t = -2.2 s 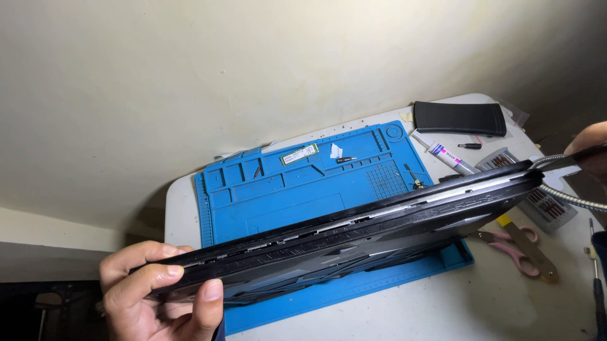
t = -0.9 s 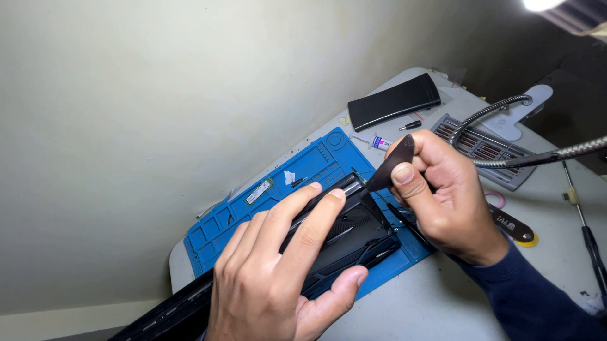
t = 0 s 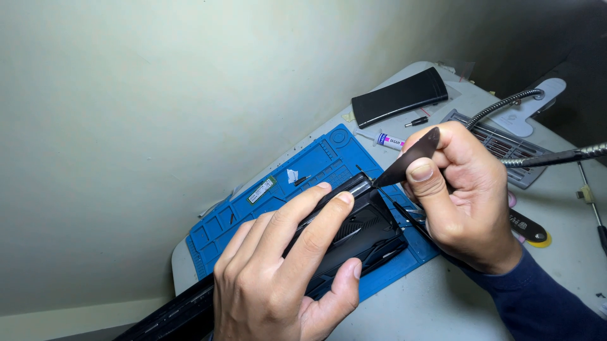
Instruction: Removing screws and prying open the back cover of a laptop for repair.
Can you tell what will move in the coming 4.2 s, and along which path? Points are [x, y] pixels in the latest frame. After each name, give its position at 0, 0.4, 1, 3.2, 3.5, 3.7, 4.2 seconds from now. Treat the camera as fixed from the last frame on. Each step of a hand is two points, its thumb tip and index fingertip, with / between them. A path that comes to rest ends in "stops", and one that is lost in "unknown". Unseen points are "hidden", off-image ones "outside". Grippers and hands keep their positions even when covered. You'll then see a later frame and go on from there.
black laptop: [289, 270] [285, 271] [294, 267] [302, 255] [289, 261] [282, 264] [297, 261]
black triangular pry tool: [408, 158] [406, 158] [409, 174] hidden [370, 153] [344, 134] [348, 150]
left hand: [351, 248]/[347, 197] [350, 248]/[347, 198] [351, 260]/[349, 205] [197, 327]/[203, 305] [170, 322]/[199, 312] [165, 327]/[191, 302] [200, 310]/[210, 297]
right hand: [414, 159]/[410, 163] [413, 150]/[412, 162] [415, 174]/[406, 175] unknown

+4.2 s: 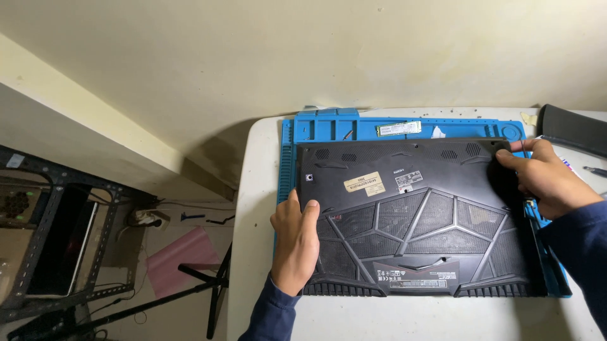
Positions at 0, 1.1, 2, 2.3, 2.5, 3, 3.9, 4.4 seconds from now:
black laptop: [415, 216] [418, 217] [477, 212] [494, 210] [501, 211] [482, 208] [458, 210] [465, 206]
black triangular pry tool: [527, 149] [522, 150] [578, 166] outside [585, 313] [569, 304] [563, 286] [561, 247]
left hand: [308, 205]/[294, 194] [326, 212]/[295, 196] [561, 295]/[576, 268] [571, 293]/[581, 269] [577, 296]/[585, 271] [586, 291]/[582, 263] [547, 169]/[538, 173] [542, 184]/[529, 178]
right hand: [500, 152]/[511, 150] [505, 158]/[517, 148] [569, 177]/[555, 160] [604, 285]/[593, 277] [576, 310]/[584, 301] [552, 294]/[548, 277] [538, 274]/[549, 262] [571, 257]/[579, 244]

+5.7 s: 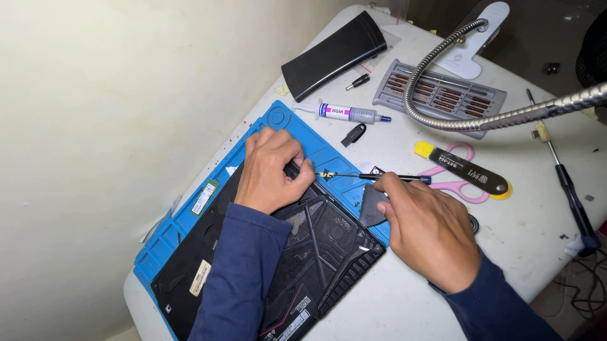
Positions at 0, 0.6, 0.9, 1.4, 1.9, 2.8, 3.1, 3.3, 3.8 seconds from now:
black laptop: [266, 256] [267, 256] [273, 261] [289, 270] [284, 266] [262, 273] [256, 280] [252, 287] [258, 275]
black triangular pry tool: [374, 207] [396, 225] [403, 230] [410, 235] [412, 237] [425, 257] [373, 250] [351, 242] [374, 208]
left hand: [307, 162]/[295, 171] [327, 182]/[305, 169] [358, 219]/[327, 188] [392, 279]/[363, 233] [395, 271]/[366, 234] [381, 274]/[360, 231] [207, 340]/[184, 299] outside outside
right hand: [387, 206]/[384, 195] [411, 231]/[410, 215] [415, 248]/[418, 223] [421, 252]/[425, 229] [422, 256]/[427, 231] [415, 272]/[437, 233] [354, 269]/[371, 239] [332, 259]/[366, 234] [351, 218]/[393, 227]

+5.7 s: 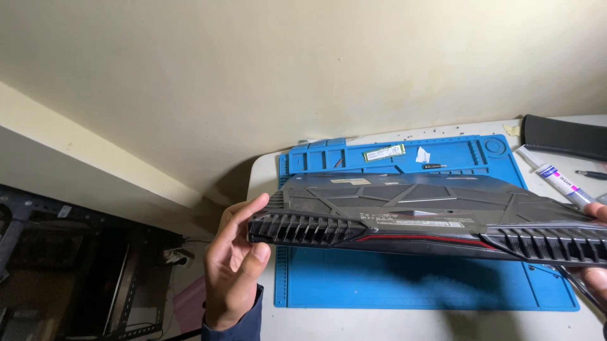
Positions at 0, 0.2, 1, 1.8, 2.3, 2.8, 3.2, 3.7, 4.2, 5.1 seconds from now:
black laptop: [432, 216] [428, 218] [455, 234] [436, 236] [440, 227] [440, 225] [430, 226] [425, 224] [430, 229] [461, 228]
left hand: [262, 248]/[263, 202] [257, 256]/[264, 199] [231, 206]/[265, 207] [416, 253]/[392, 204] [458, 242]/[420, 206] [458, 224]/[428, 211] [460, 229]/[429, 216] [466, 226]/[432, 216] [468, 230]/[434, 223] outside

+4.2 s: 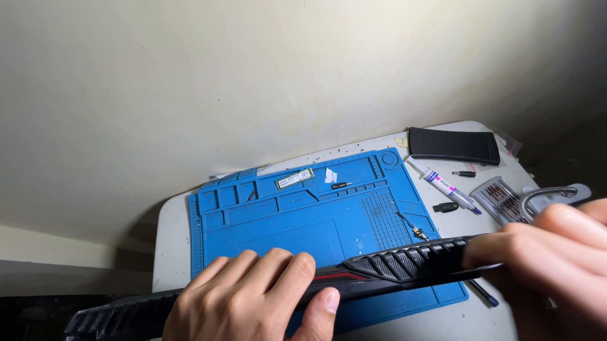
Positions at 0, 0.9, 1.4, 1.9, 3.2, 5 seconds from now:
black laptop: [294, 287] [301, 296] [309, 293] [316, 290] [320, 291] [244, 299]
black triangular pry tool: [479, 269] [499, 271] [526, 271] [535, 257] [478, 277] [450, 266]
left hand: [326, 282]/[302, 277] [426, 261]/[426, 263] [429, 268]/[437, 268] [431, 264]/[439, 265] [328, 317]/[313, 260] [259, 287]/[261, 295]
right hand: [483, 248]/[469, 267] [496, 256]/[486, 261] [559, 257]/[518, 257] [529, 249]/[516, 251] [486, 257]/[469, 264] [471, 259]/[455, 247]

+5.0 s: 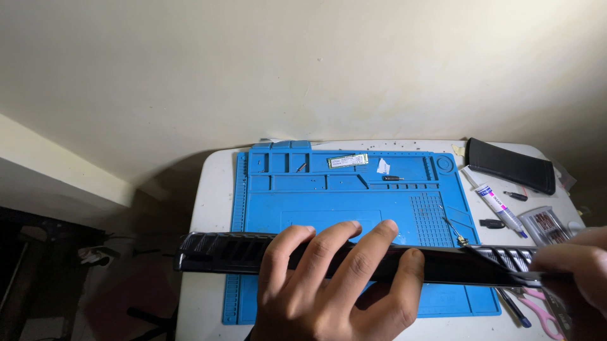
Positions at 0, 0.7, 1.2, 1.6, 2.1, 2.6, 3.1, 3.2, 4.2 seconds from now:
black laptop: [389, 263] [401, 273] [390, 251] [382, 249] [385, 256] [385, 257] [375, 258] [374, 261] [333, 259]
black triangular pry tool: [522, 278] [513, 277] [558, 283] [562, 279] [546, 255] [475, 244] [439, 230] [415, 240] [321, 240]
left hand: [406, 254]/[416, 263] [419, 264]/[419, 281] [414, 243]/[410, 256] [410, 241]/[410, 249] [409, 252]/[412, 262] [381, 272]/[389, 248] [323, 240]/[331, 244] [330, 245]/[332, 257] [296, 280]/[225, 214]
right hand: [547, 275]/[533, 260] [523, 268]/[512, 270] [571, 296]/[557, 294] [530, 293]/[552, 265] [548, 243]/[527, 256] [474, 230]/[460, 241] [446, 218]/[433, 231] [413, 225]/[404, 234] [329, 222]/[329, 229]

